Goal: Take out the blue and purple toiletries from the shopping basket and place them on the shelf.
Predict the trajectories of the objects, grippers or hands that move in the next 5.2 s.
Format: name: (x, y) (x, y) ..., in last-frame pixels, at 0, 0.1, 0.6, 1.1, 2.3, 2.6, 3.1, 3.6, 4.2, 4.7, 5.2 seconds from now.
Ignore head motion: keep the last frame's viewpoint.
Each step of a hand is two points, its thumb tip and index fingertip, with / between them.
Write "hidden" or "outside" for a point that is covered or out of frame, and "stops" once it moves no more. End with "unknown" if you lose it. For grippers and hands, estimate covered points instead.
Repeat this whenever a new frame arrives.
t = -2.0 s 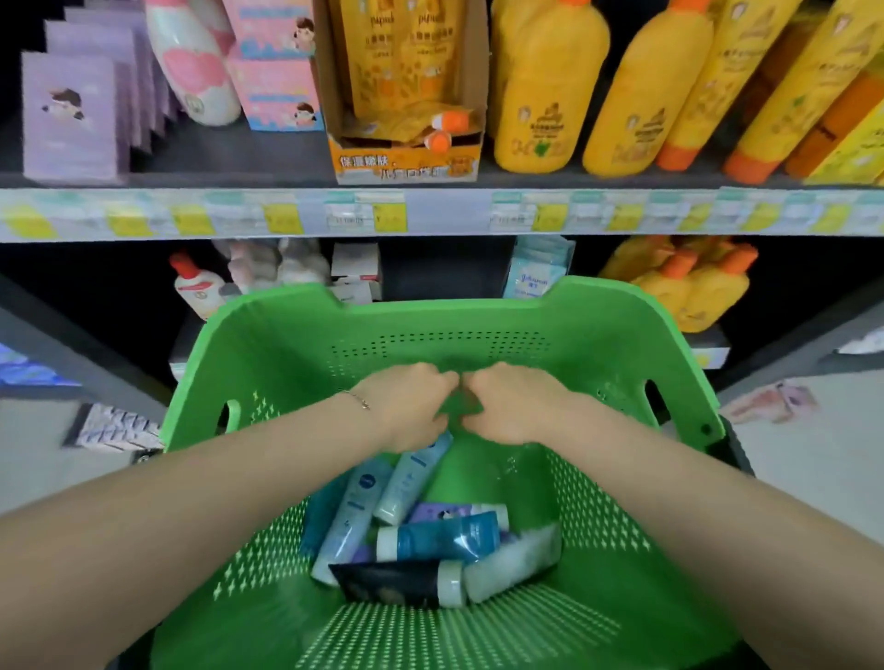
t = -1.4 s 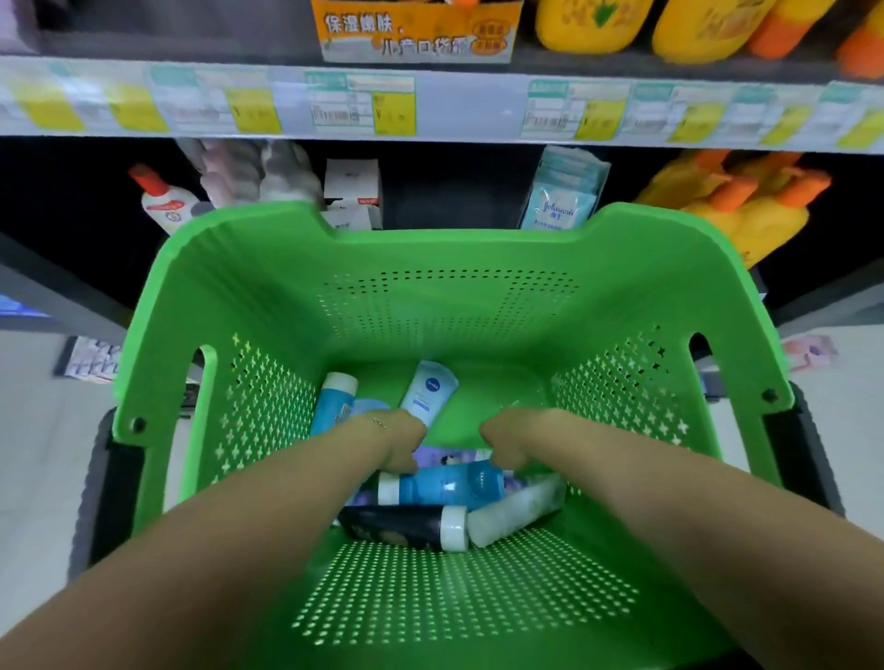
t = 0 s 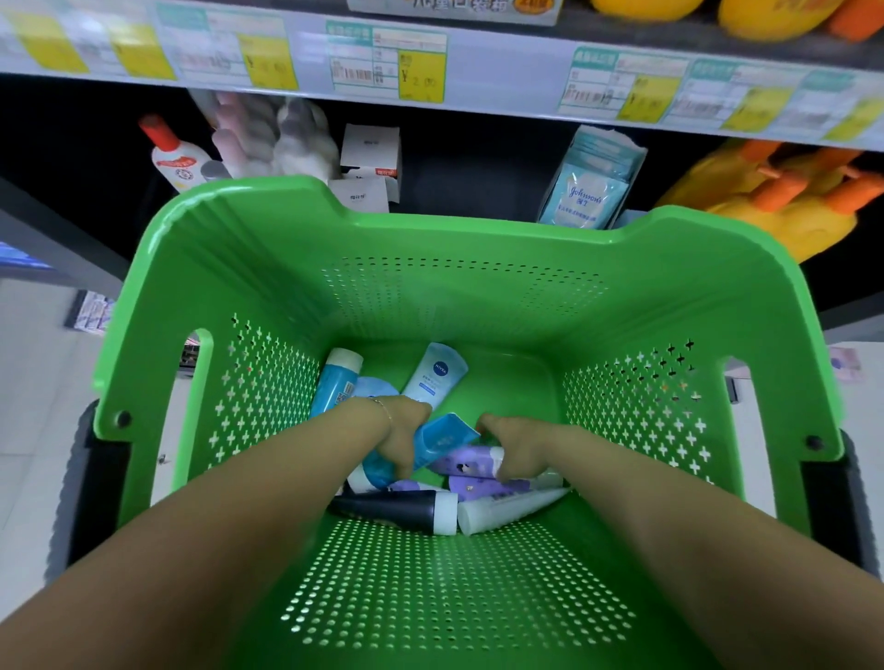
teal blue tube with white cap: (418, 448) (417, 443) (408, 383) (430, 342) hidden hidden hidden hidden hidden hidden hidden
purple cartoon tube: (468, 460) (469, 457) (485, 373) (496, 315) hidden hidden hidden hidden hidden hidden hidden
left hand: (405, 478)/(418, 434) (404, 474)/(422, 437) (407, 409)/(412, 371) (423, 370)/(423, 331) unknown
right hand: (511, 477)/(483, 432) (519, 484)/(490, 445) (487, 406)/(487, 371) (480, 349)/(483, 320) unknown

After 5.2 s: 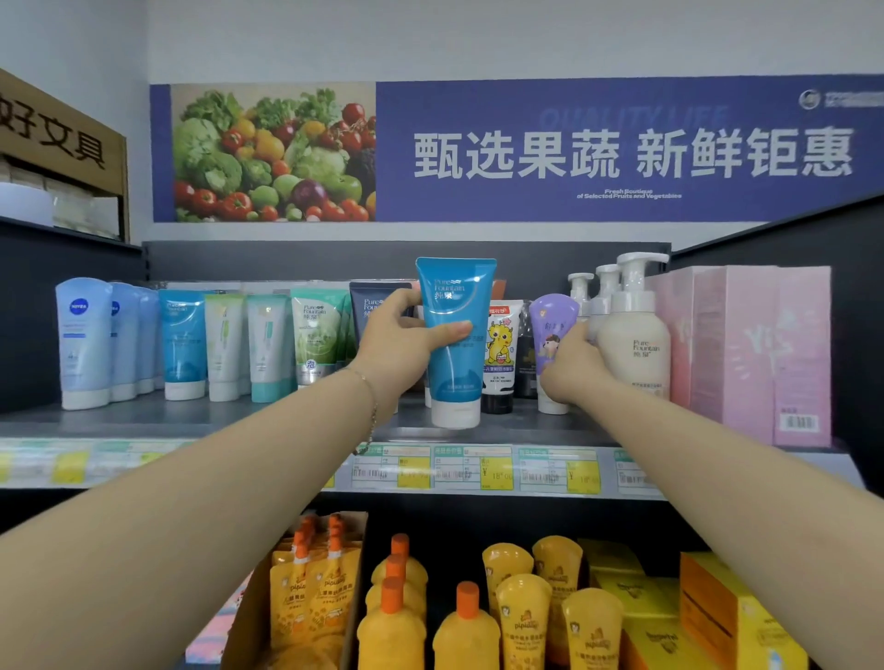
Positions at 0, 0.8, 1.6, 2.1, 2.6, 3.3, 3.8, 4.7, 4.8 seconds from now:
teal blue tube with white cap: (456, 340) (458, 333) (333, 325) (224, 325) (210, 329) (184, 330) (164, 323) (188, 334) (186, 336)
left hand: (468, 319)/(443, 295) (477, 313)/(448, 291) (317, 333)/(297, 303) (182, 328)/(180, 297) (165, 330)/(161, 299) (146, 333)/(131, 328) (131, 326)/(119, 326) (158, 361)/(180, 337) (158, 362)/(179, 341)
right hand: (553, 369)/(569, 337) (466, 348)/(476, 330) (310, 336)/(342, 323) (180, 338)/(223, 324) (173, 352)/(206, 326) (150, 361)/(182, 328) (125, 359)/(149, 317) (162, 361)/(175, 341) (162, 363)/(173, 342)

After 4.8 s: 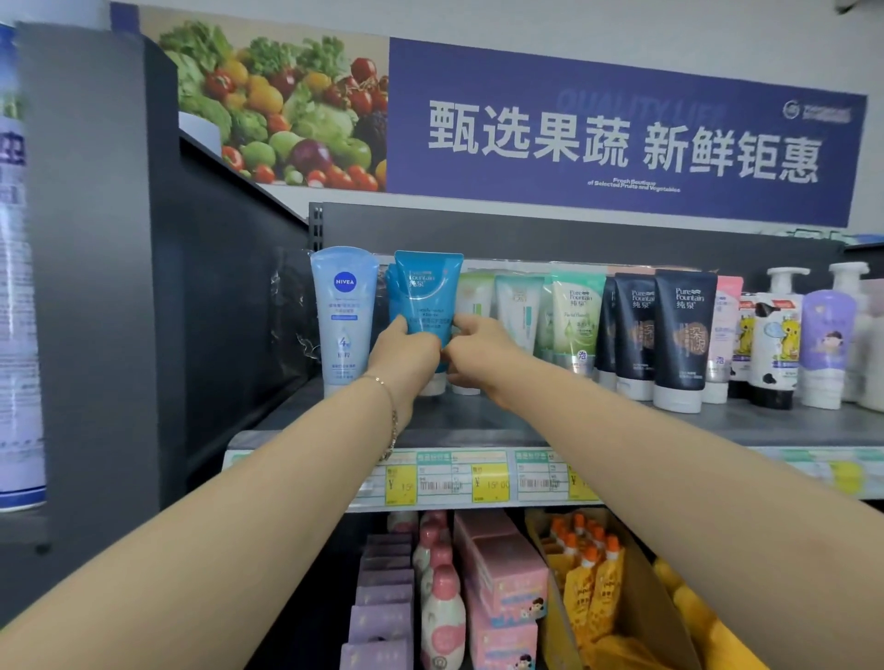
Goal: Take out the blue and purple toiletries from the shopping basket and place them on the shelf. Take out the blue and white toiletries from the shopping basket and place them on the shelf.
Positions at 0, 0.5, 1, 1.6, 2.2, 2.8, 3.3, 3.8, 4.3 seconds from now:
left hand: (436, 350)/(439, 326) (425, 346)/(427, 331) (431, 345)/(420, 336) (512, 358)/(515, 345) (754, 550)/(738, 518) outside outside outside outside
right hand: (437, 351)/(426, 326) (435, 357)/(425, 334) (438, 359)/(444, 330) (527, 359)/(536, 339) (766, 529)/(747, 494) outside outside outside outside

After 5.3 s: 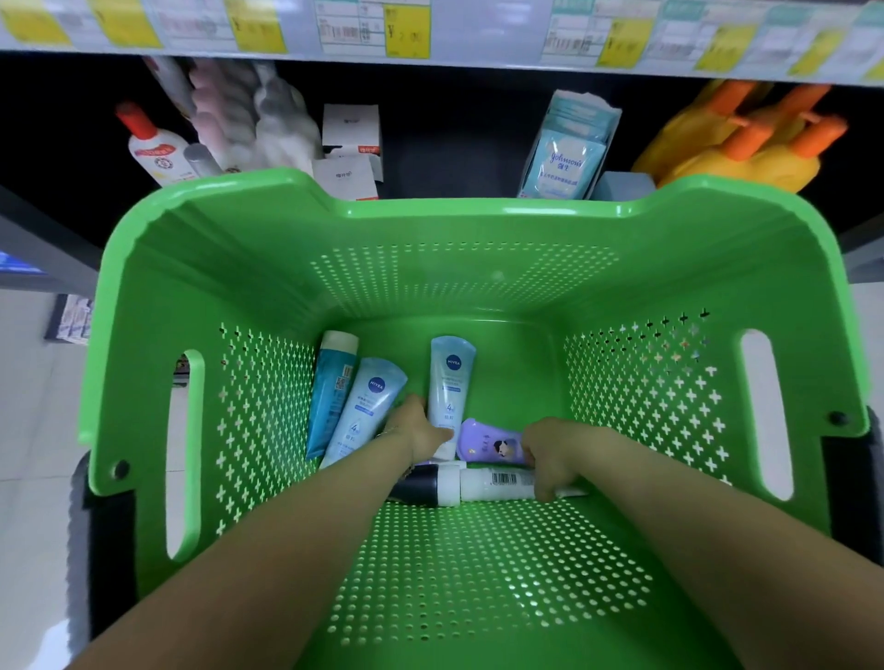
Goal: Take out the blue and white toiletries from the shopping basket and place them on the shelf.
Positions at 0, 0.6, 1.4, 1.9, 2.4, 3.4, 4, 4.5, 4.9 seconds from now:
light blue Nivea tube: (449, 394) (452, 394) (453, 331) (451, 268) (450, 184) hidden hidden hidden hidden
white and pale green tube: (511, 483) (504, 478) (503, 363) (518, 276) (560, 222) hidden hidden hidden hidden
left hand: (453, 428)/(430, 411) (455, 422)/(433, 412) (452, 373)/(451, 337) (441, 315)/(451, 277) (457, 249)/(461, 173) unknown
right hand: (546, 491)/(537, 465) (551, 478)/(532, 459) (519, 344)/(519, 346) (516, 272)/(527, 246) (553, 206)/(551, 174) unknown

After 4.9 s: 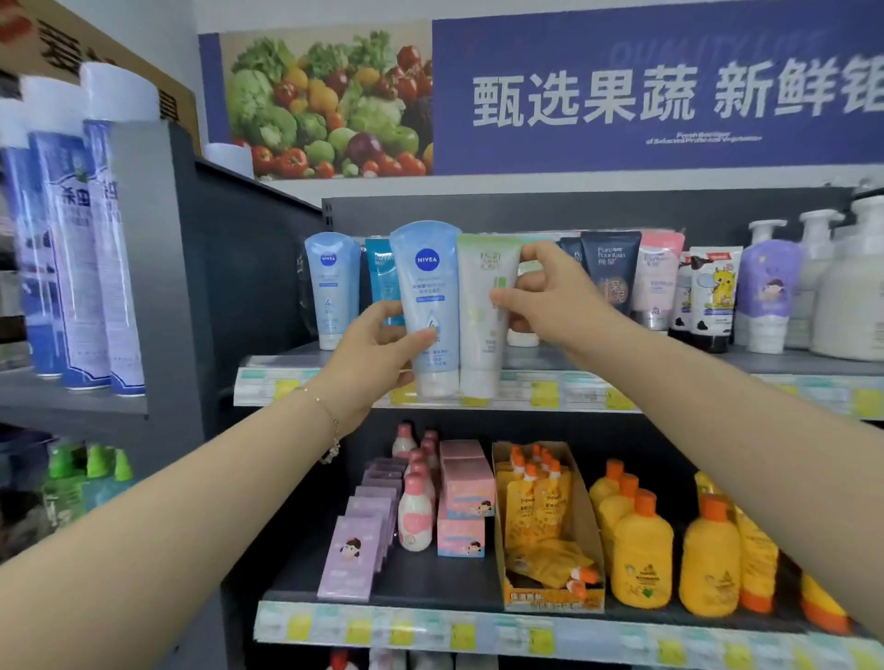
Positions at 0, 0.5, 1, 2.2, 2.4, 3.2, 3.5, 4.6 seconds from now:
light blue Nivea tube: (430, 307) (368, 264) (352, 277) (337, 285) (331, 286) (317, 289) stops
white and pale green tube: (486, 315) (457, 273) (436, 293) (435, 280) stops
left hand: (432, 326)/(424, 309) (369, 279)/(363, 265) (352, 290)/(345, 273) (335, 297)/(328, 281) (328, 299)/(323, 283) (317, 303)/(296, 294) (313, 306)/(314, 296) (556, 533)/(549, 512)
right hand: (491, 289)/(500, 266) (462, 251)/(473, 231) (440, 279)/(450, 262) (388, 304)/(389, 299) (343, 318)/(349, 292) (318, 330)/(328, 300) (346, 311)/(355, 313) (575, 519)/(579, 509)

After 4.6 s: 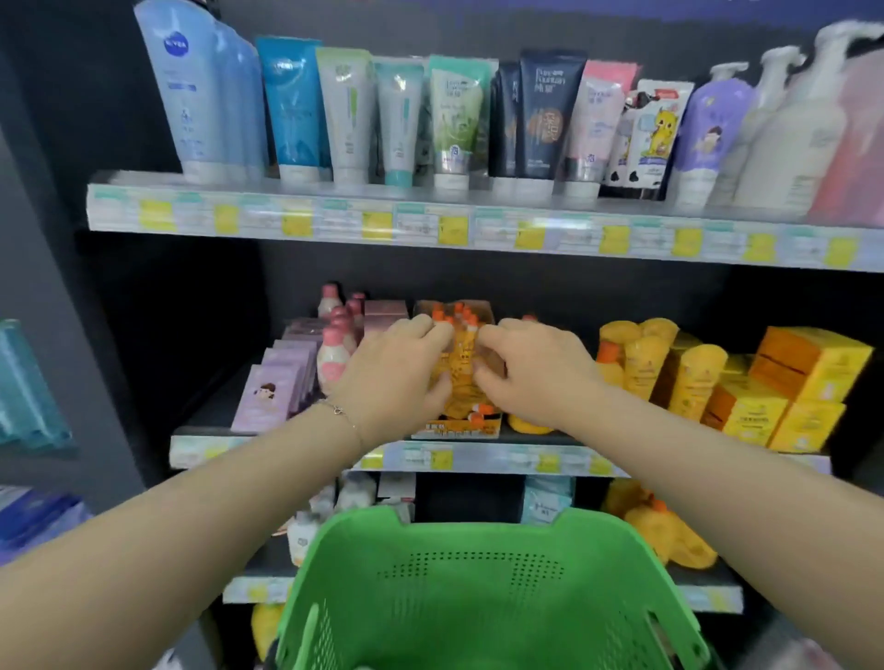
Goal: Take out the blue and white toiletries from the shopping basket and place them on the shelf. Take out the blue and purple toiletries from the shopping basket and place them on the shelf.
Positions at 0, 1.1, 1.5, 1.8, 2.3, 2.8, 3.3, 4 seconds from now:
light blue Nivea tube: hidden outside outside outside outside outside outside (433, 661)
left hand: (450, 365)/(446, 348) (466, 632)/(480, 611) outside/(446, 666) outside outside outside outside outside/(413, 667)
right hand: (469, 352)/(476, 346) (496, 623)/(498, 617) (517, 665)/(520, 650) outside outside outside outside outside

